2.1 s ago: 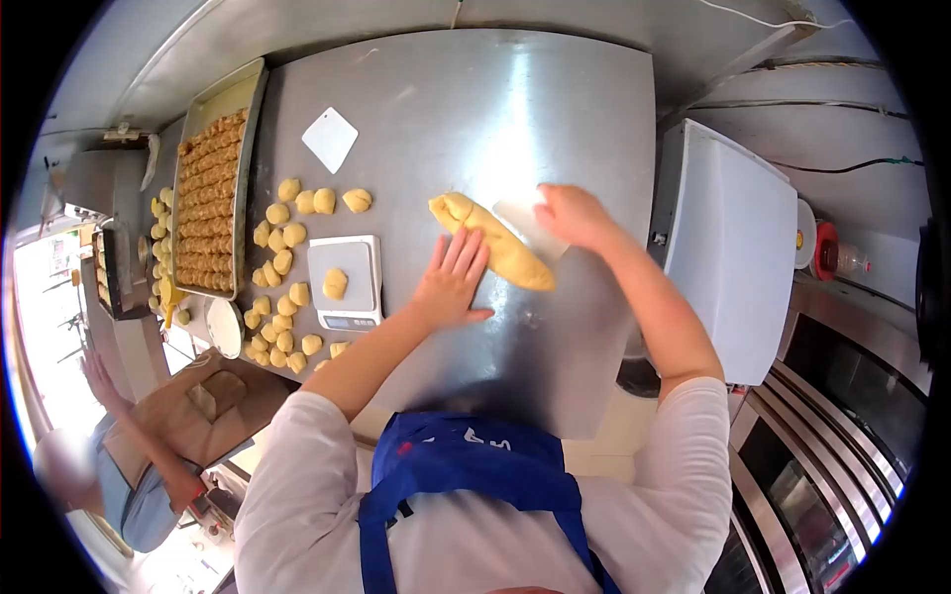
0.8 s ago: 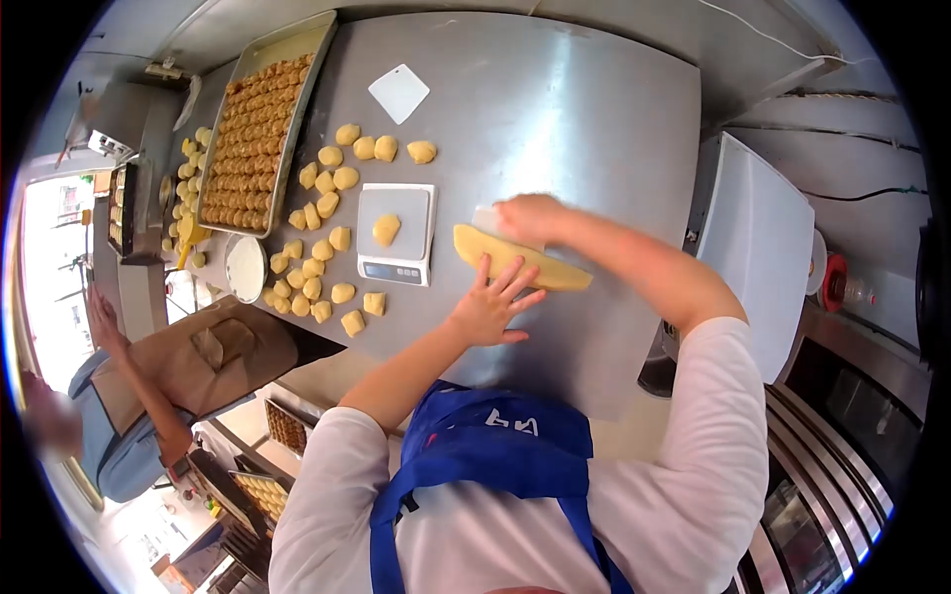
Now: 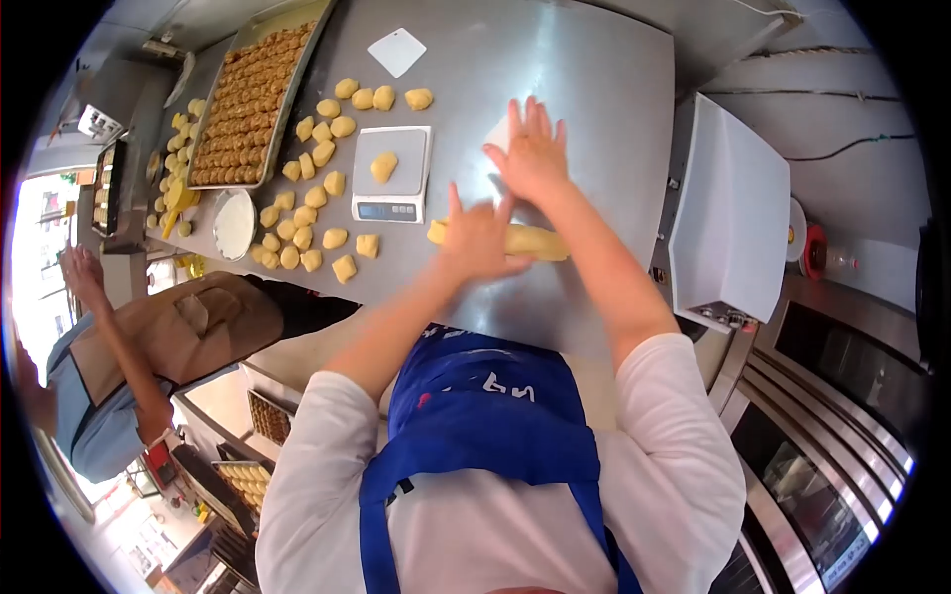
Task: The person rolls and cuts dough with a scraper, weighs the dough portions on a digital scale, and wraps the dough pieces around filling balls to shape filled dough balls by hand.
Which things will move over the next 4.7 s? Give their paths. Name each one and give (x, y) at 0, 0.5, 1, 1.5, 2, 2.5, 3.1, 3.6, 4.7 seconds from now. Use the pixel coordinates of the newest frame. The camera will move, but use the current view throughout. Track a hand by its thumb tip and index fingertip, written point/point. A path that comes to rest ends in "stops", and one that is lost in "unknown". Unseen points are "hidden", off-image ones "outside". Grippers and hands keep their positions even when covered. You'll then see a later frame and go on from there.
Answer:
yellow dough log: (505, 239) (486, 272) (491, 281) (504, 250) (498, 218) (483, 256) (466, 237) (472, 225) (472, 225)
white plastic dough scraper: (499, 140) (510, 150) (510, 150) (510, 150) (510, 150) (510, 150) (488, 171) (387, 251) (416, 258)
left hand: (527, 267)/(506, 202) (492, 321)/(490, 260) (487, 338)/(495, 286) (493, 279)/(485, 233) (487, 206)/(466, 163) (483, 279)/(472, 233) (403, 266)/(398, 239) (393, 261)/(388, 255) (364, 239)/(360, 211)
right hand: (493, 140)/(515, 109) (491, 289)/(497, 257) (512, 321)/(516, 282) (525, 273)/(540, 223) (503, 169)/(515, 137) (489, 255)/(495, 215) (483, 172)/(503, 162) (392, 269)/(397, 260) (419, 266)/(429, 257)

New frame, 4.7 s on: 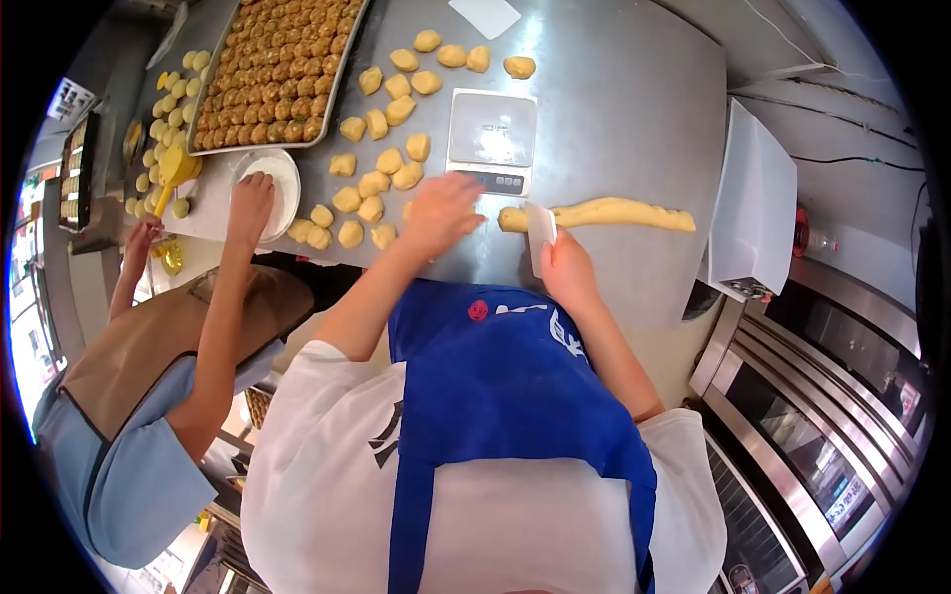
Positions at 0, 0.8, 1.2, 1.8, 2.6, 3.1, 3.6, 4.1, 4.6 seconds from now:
white plastic dough scraper: (539, 236) (554, 239) (553, 232) (574, 234) (576, 222) (584, 230) (580, 235) (565, 230) (554, 229)
small yellow dough piece: hidden (492, 137) (422, 116) stops
small yellow dough piece: hidden hidden (522, 211) (531, 144) (525, 126) (525, 126) (525, 126) (549, 227) (543, 232)
small yellow dough piece: hidden hidden hidden hidden (555, 217) (519, 232) (507, 183) (493, 136) (493, 136)
left hand: (475, 213)/(475, 181) (504, 162)/(494, 127) (521, 234)/(514, 199) (556, 156)/(546, 151) (538, 225)/(553, 194) (517, 207)/(538, 213) (522, 129)/(511, 97) (541, 245)/(554, 215) (536, 244)/(544, 219)
right hand: (547, 245)/(550, 235) (562, 247)/(566, 241) (563, 237)/(561, 225) (582, 246)/(583, 234) (582, 237)/(586, 229) (594, 234)/(593, 224) (589, 246)/(590, 237) (573, 256)/(575, 246) (560, 250)/(563, 243)

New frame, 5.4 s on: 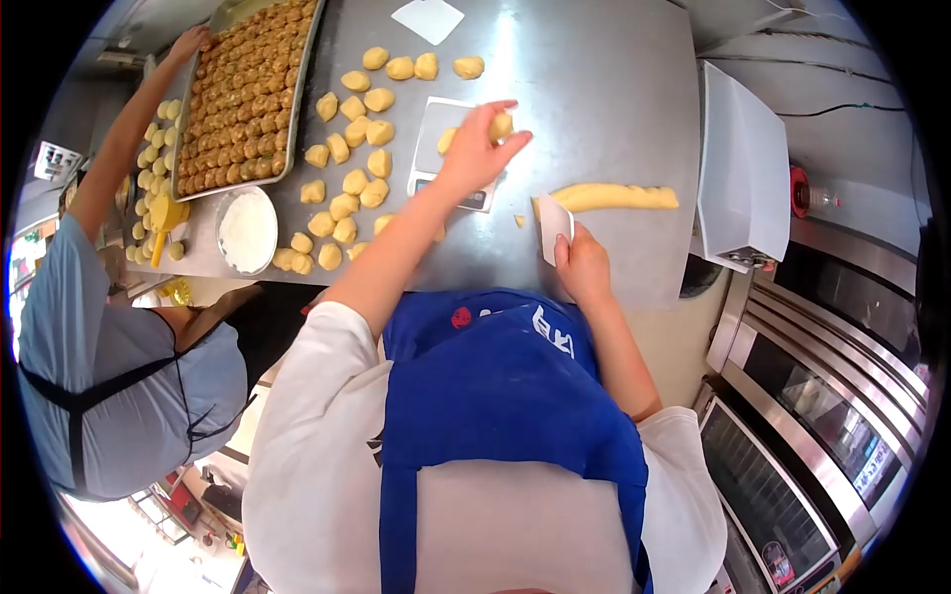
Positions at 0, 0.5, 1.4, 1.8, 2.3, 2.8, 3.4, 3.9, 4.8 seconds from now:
white plastic dough scraper: (554, 229) (547, 221) (556, 226) (566, 220) (566, 205) (563, 231) (579, 229) (597, 210) (568, 232)
small yellow dough piece: (501, 126) (493, 125) (493, 125) (497, 121) (498, 82) stops
small yellow dough piece: (446, 141) (502, 210) (439, 157) (443, 153) (448, 148) (448, 148) (439, 90) (432, 47) (422, 28)
small yellow dough piece: hidden hidden hidden hidden (550, 206) (505, 233) (492, 120) (493, 146) (493, 146)
left hand: (524, 141)/(512, 113) (499, 226)/(504, 198) (436, 124)/(450, 138) (503, 135)/(498, 108) (543, 229)/(548, 194) (514, 201)/(527, 220) (507, 130)/(492, 92) (461, 52)/(444, 32) (512, 204)/(526, 224)
right hand: (561, 239)/(565, 230) (558, 239)/(561, 228) (562, 234)/(565, 227) (574, 229)/(576, 221) (572, 223)/(578, 218) (572, 237)/(572, 228) (586, 239)/(589, 233) (605, 223)/(607, 218) (578, 239)/(581, 234)

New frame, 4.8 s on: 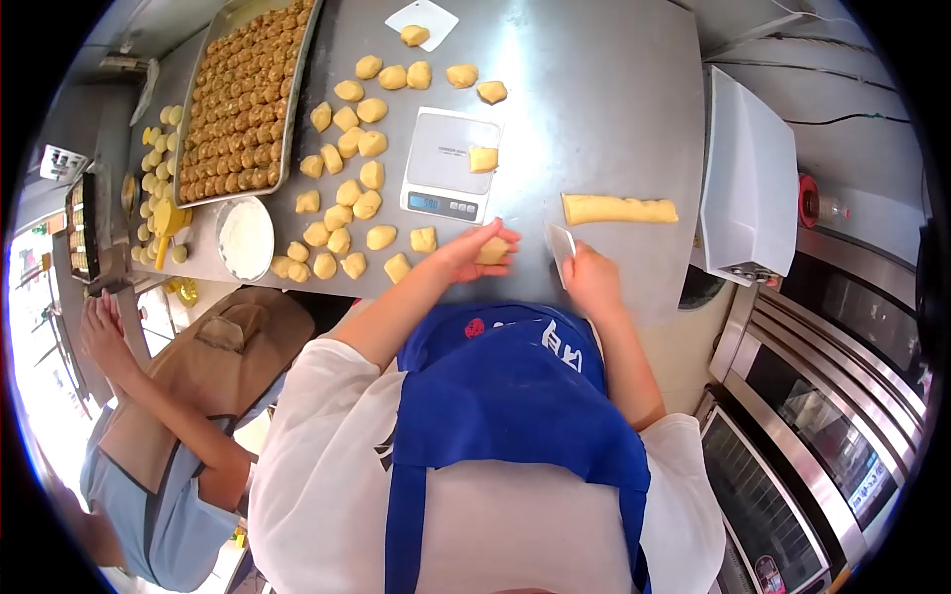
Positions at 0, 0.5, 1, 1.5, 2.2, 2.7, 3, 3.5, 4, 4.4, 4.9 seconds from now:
white plastic dough scraper: (560, 247) (587, 226) (566, 221) (561, 228) (579, 227) (573, 222) (555, 231) (553, 242) (608, 235) (592, 205) (608, 251)
digital kitchen scale: (452, 165) (452, 165) (452, 165) (452, 165) (452, 165) (452, 165) (452, 165) (451, 165) (504, 174) stops
small yellow dough piece: (483, 159) (483, 159) (556, 199) (491, 238) (398, 142) stops
small yellow dough piece: (493, 249) (461, 203) (427, 156) (427, 156) (500, 189) (547, 214) (515, 220) (515, 186) (515, 148) stops
small yellow dough piece: hidden hidden hidden hidden hidden hidden hidden hidden hidden (581, 209) (541, 260)
left hand: (502, 218)/(517, 238) (470, 158)/(450, 123) (546, 211)/(556, 187) (486, 210)/(508, 224) (441, 164)/(436, 128) (550, 222)/(553, 197) (521, 220)/(513, 203) (426, 186)/(410, 172) (461, 160)/(449, 124) (578, 224)/(577, 189) (555, 238)/(557, 237)
right hand: (570, 254)/(574, 249) (595, 235)/(597, 231) (569, 222)/(573, 218) (569, 237)/(573, 233) (592, 246)/(596, 236) (577, 232)/(585, 227) (568, 231)/(562, 221) (564, 243)/(565, 235) (615, 243)/(617, 237) (592, 221)/(599, 217) (621, 252)/(618, 240)

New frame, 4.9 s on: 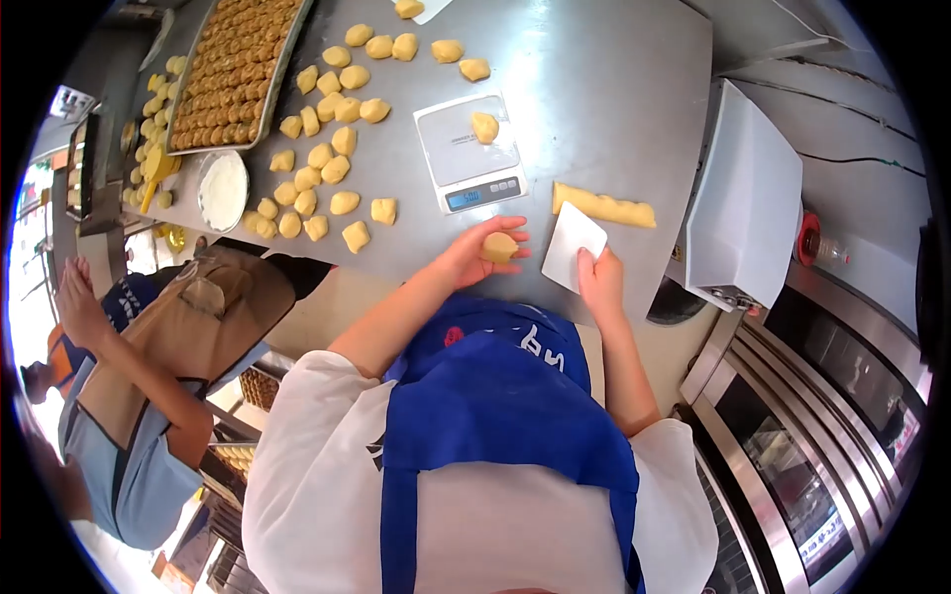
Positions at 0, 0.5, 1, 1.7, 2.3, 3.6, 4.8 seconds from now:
white plastic dough scraper: (572, 247) (574, 260) (582, 219) (579, 249) (601, 235) (599, 243) (601, 231)
small yellow dough piece: (484, 128) (490, 121) (397, 82) stops
small yellow dough piece: (499, 247) (448, 202) (391, 154) stops
small yellow dough piece: hidden hidden hidden (504, 259) (489, 125) (489, 125) (463, 203)
left hand: (515, 225)/(520, 225) (494, 135)/(482, 106) (527, 197)/(529, 158) (520, 229)/(532, 242) (462, 144)/(462, 109) (486, 144)/(485, 144) (478, 218)/(467, 186)
right hand: (586, 250)/(586, 238) (580, 273)/(587, 259) (586, 220)/(595, 217) (587, 259)/(592, 251) (606, 245)/(612, 239) (601, 251)/(607, 248) (608, 240)/(606, 232)

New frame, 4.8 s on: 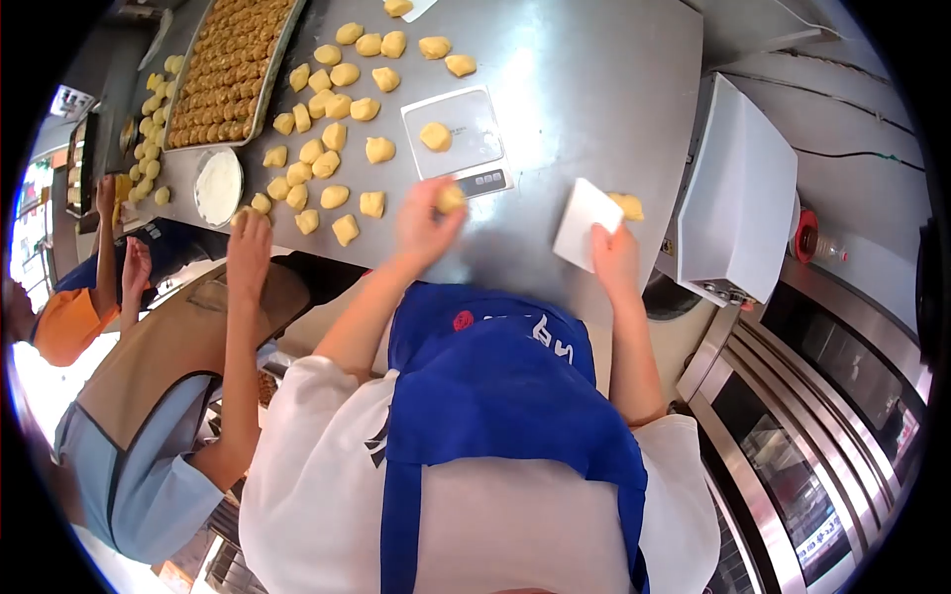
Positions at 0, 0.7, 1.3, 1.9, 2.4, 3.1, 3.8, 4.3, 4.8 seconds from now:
yellow dough log: (623, 205) (609, 223) (536, 247) stops
white plastic dough scraper: (587, 223) (599, 242) (534, 246) (550, 253) (557, 246) (542, 252) (553, 246) (546, 255) (555, 257)
small yellow dough piece: (449, 196) (374, 173) stops
small yellow dough piece: hidden hidden (513, 233) (486, 150) (464, 131) (464, 131) (508, 165) (496, 242) (456, 139)
small yellow dough piece: hidden hidden hidden hidden hidden (471, 256) (416, 127) stops
left hand: (462, 210)/(451, 178) (564, 225)/(578, 200) (501, 250)/(508, 218) (493, 177)/(487, 143) (408, 210)/(401, 178) (465, 222)/(493, 242) (498, 177)/(509, 162) (489, 225)/(504, 244) (478, 128)/(481, 143)
right hand: (593, 231)/(592, 224) (612, 243)/(608, 234) (539, 258)/(547, 254) (561, 255)/(561, 246) (562, 252)/(569, 249) (552, 263)/(560, 260) (557, 244)/(565, 245) (550, 256)/(556, 253) (561, 264)/(568, 262)

